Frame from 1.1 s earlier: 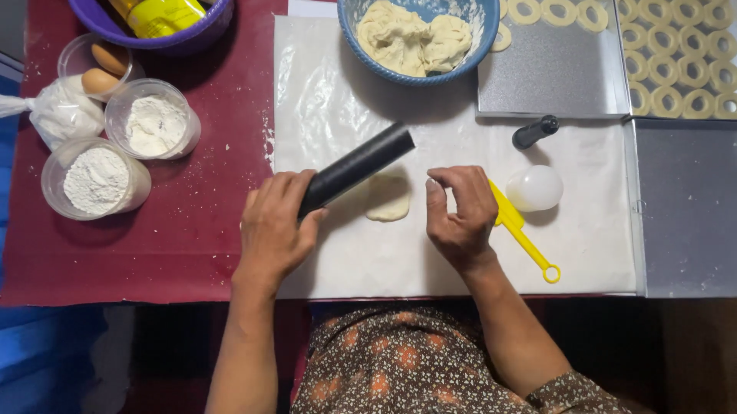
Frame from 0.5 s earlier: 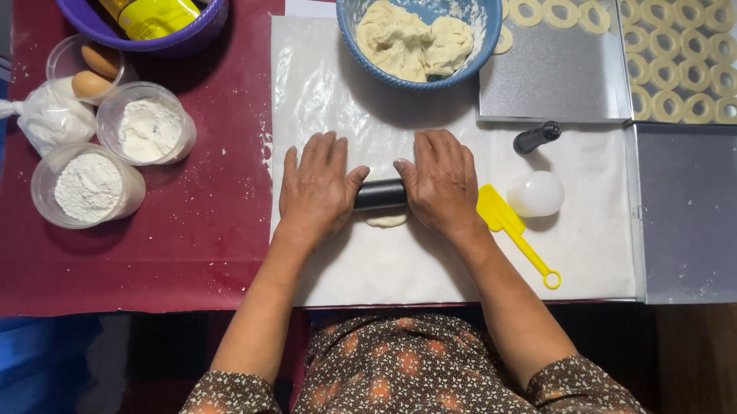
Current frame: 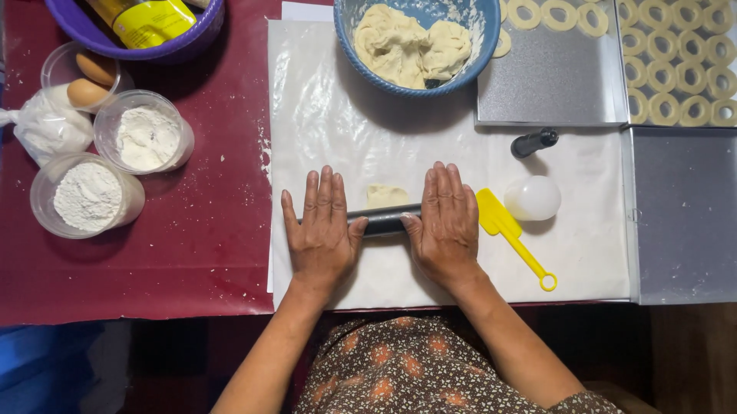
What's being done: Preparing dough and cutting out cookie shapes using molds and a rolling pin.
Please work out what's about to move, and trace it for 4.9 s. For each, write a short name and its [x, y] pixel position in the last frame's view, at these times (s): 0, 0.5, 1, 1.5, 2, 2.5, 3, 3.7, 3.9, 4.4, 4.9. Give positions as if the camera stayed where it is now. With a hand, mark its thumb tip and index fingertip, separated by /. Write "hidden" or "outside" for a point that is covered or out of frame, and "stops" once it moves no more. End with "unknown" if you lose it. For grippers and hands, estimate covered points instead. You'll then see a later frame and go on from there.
black rolling pin: [381, 221] [386, 245] [390, 238] [409, 206] [395, 223] [366, 235] [369, 265] [383, 214] [389, 224] [405, 247] [387, 245]
left hand: [365, 217]/[335, 175] [366, 264]/[349, 221] [354, 231]/[376, 210] [394, 185]/[399, 165] [395, 193]/[397, 149] [339, 232]/[339, 188] [335, 276]/[328, 239] [373, 241]/[346, 216] [385, 253]/[356, 229] [396, 278]/[371, 248] [365, 263]/[365, 230]
right hand: [405, 216]/[432, 171] [414, 270]/[438, 226] [421, 280]/[437, 255] [427, 211]/[442, 189] [390, 245]/[426, 200] [359, 293]/[371, 244] [385, 285]/[383, 249] [379, 159]/[394, 161] [389, 185]/[403, 174] [416, 229]/[429, 189] [407, 259]/[414, 226]

